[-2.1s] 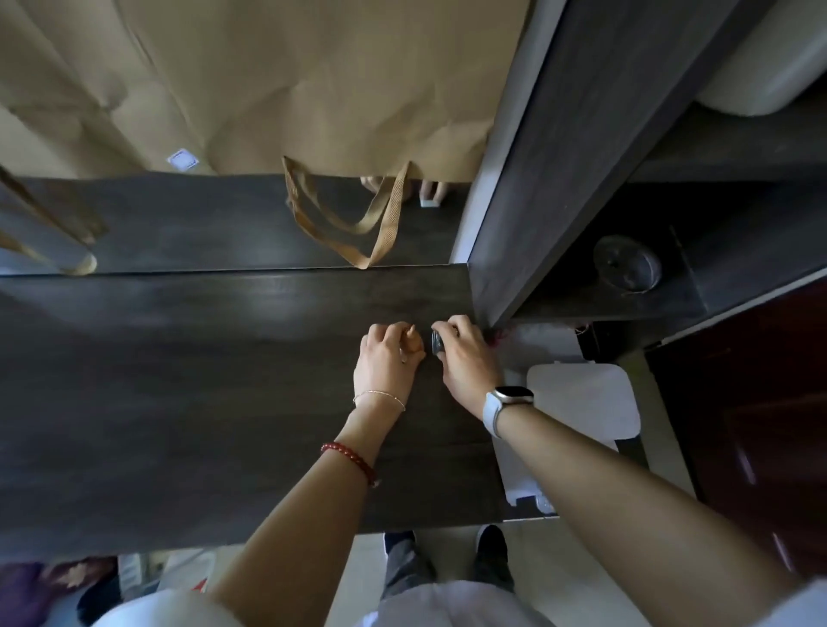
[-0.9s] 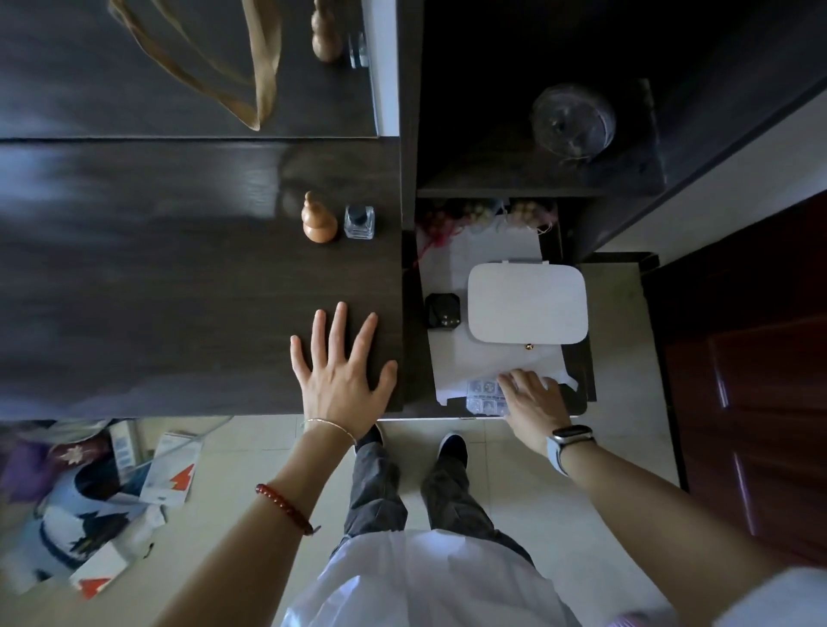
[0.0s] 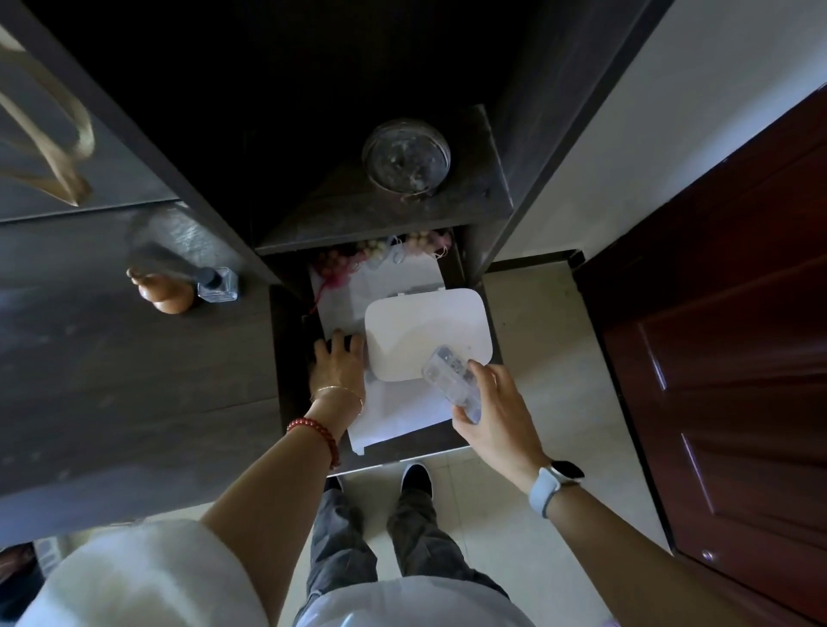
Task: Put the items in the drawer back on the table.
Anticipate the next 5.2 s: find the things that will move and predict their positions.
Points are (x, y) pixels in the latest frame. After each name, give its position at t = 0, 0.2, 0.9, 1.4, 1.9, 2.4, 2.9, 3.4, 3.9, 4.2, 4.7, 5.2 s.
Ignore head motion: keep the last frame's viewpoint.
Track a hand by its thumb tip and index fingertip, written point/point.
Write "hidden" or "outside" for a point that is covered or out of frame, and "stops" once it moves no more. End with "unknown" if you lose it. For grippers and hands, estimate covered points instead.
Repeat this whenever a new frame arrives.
small tan gourd: (165, 292) (165, 292) (165, 292) (165, 292) (165, 292) (165, 292) (165, 292) (169, 279) (152, 258) (152, 258) (175, 265) (154, 245)
small square glass bottle: (217, 284) (217, 284) (217, 284) (217, 284) (217, 284) (217, 284) (217, 284) (217, 284) (217, 284) (222, 268) hidden hidden
clear plastic compartment box: (454, 381) (460, 380) (324, 337) outside (168, 235) (185, 222) (192, 224) stops
black square bottle: (344, 344) (341, 341) (189, 393) outside outside outside (24, 323) (32, 338) (31, 339) (29, 337) (20, 337) (16, 335)
left hand: (349, 366)/(352, 333) (351, 359)/(349, 331) (199, 418)/(162, 357) outside outside outside (33, 340)/(23, 286) (44, 356)/(38, 302) (50, 356)/(42, 301) (53, 352)/(43, 296) stops
right hand: (458, 408)/(468, 366) (462, 408)/(473, 366) (330, 372)/(334, 302) (29, 245)/(6, 179) (175, 228)/(160, 202) (159, 237)/(159, 218) (170, 319)/(194, 265) (177, 353)/(173, 311) (191, 316)/(214, 293) (207, 276)/(235, 259) (153, 234)/(199, 207) (126, 244)/(155, 214)

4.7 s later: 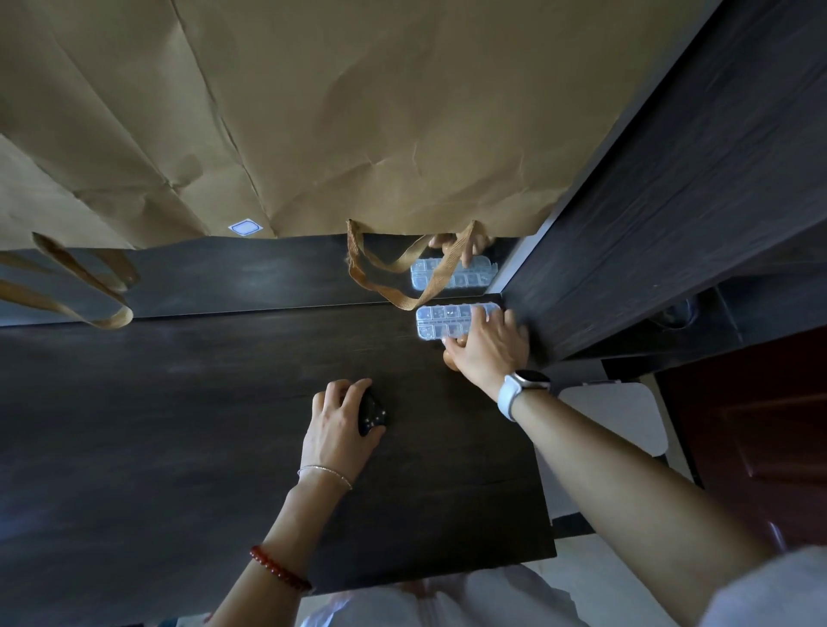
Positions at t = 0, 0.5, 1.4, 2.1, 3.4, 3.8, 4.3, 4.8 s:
small tan gourd: (454, 356) (468, 346) (463, 362) stops
black square bottle: (371, 412) (371, 410) (371, 412) (297, 434) outside outside stops
left hand: (381, 423)/(366, 374) (381, 423)/(367, 375) (381, 423)/(367, 375) (310, 445)/(287, 402) outside (55, 483)/(68, 437) (552, 583)/(549, 525) (628, 467)/(614, 416)
right hand: (449, 332)/(478, 312) (453, 345)/(470, 322) (454, 371)/(470, 342) (367, 438)/(357, 416) (50, 507)/(39, 410) (117, 465)/(150, 428) (606, 617)/(597, 584) (700, 524)/(701, 497)

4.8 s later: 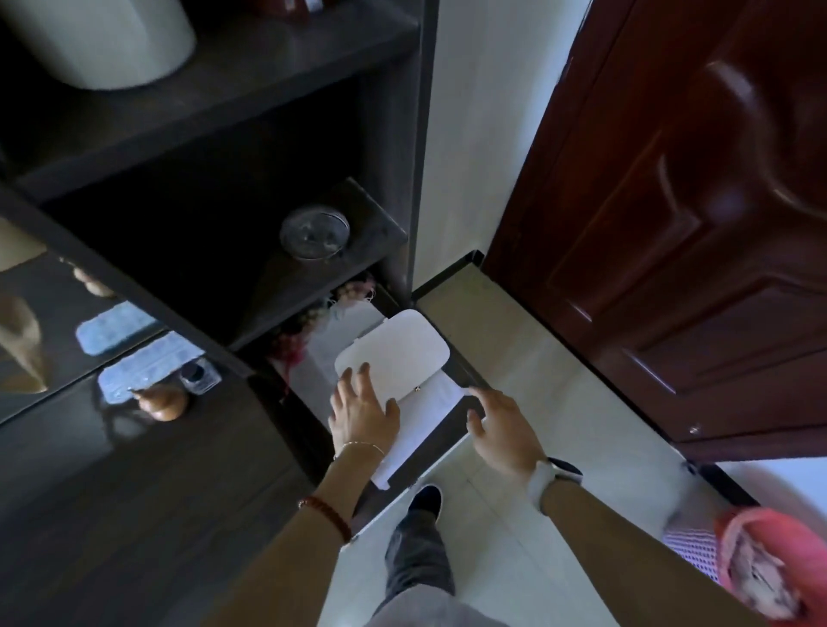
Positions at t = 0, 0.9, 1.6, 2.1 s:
white rounded case: (393, 358) (425, 358) (132, 625) outside
left hand: (390, 397)/(361, 359) (401, 358)/(348, 334) outside outside
right hand: (470, 407)/(469, 381) (471, 345)/(479, 330) outside/(161, 593) outside

